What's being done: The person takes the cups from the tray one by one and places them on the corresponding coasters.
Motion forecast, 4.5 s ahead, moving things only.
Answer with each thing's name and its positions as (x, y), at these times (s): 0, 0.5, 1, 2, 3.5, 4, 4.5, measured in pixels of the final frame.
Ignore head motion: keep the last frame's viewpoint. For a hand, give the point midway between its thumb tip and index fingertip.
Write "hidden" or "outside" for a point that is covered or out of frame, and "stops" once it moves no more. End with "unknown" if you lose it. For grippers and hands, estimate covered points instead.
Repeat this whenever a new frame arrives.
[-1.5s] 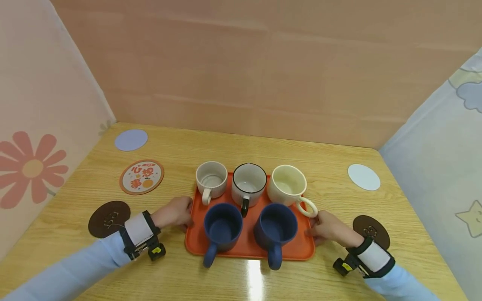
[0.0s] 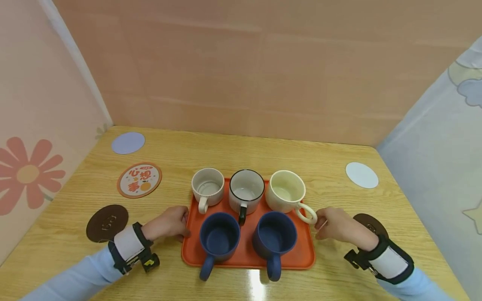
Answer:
right hand: (320, 235) (331, 209) (343, 199) (366, 174) unknown

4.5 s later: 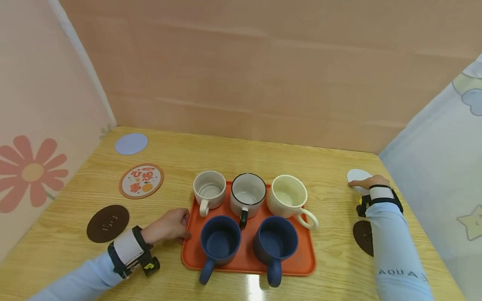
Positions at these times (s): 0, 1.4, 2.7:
white round coaster: (362, 181) (328, 173) hidden
right hand: (371, 184) (336, 180) unknown

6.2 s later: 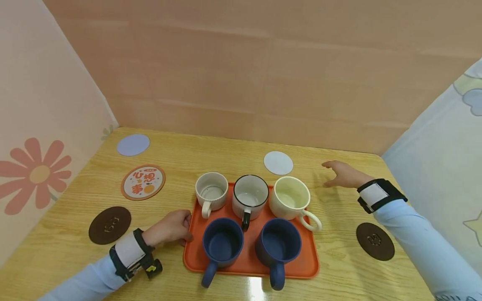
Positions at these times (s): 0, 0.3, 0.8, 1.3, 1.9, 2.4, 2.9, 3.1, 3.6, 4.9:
dark brown round coaster: (375, 241) (375, 241) (375, 241) (375, 241) (375, 241) (375, 241) (374, 242) (374, 241) (374, 240) (360, 219)
right hand: (328, 176) (335, 184) (344, 193) (353, 205) (365, 222) (375, 230) (378, 237) (379, 239) (379, 240) (365, 224)

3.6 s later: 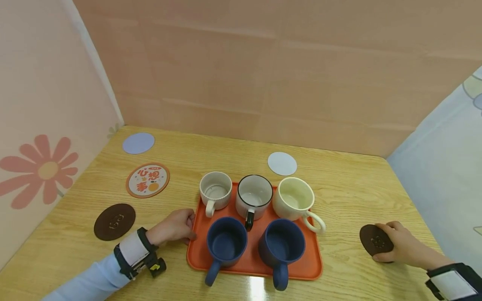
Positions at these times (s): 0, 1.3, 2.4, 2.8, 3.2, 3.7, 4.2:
dark brown round coaster: (378, 242) (365, 222) (351, 204) (345, 198) (339, 193) (333, 185) (328, 179)
right hand: (383, 243) (370, 226) (358, 209) (351, 203) (344, 196) (338, 189) (332, 181)

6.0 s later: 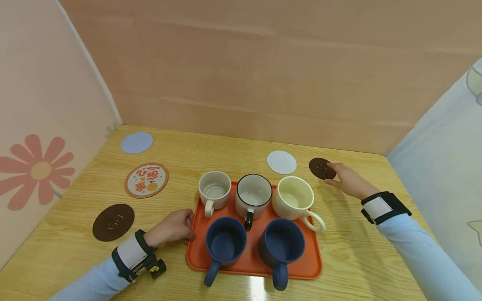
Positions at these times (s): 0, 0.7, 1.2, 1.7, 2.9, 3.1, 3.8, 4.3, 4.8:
left hand: (196, 235) (196, 235) (196, 235) (196, 235) (196, 235) (197, 234) (187, 208) (178, 194) (169, 184)
right hand: (333, 174) (331, 190) (329, 207) (327, 225) (319, 240) stops

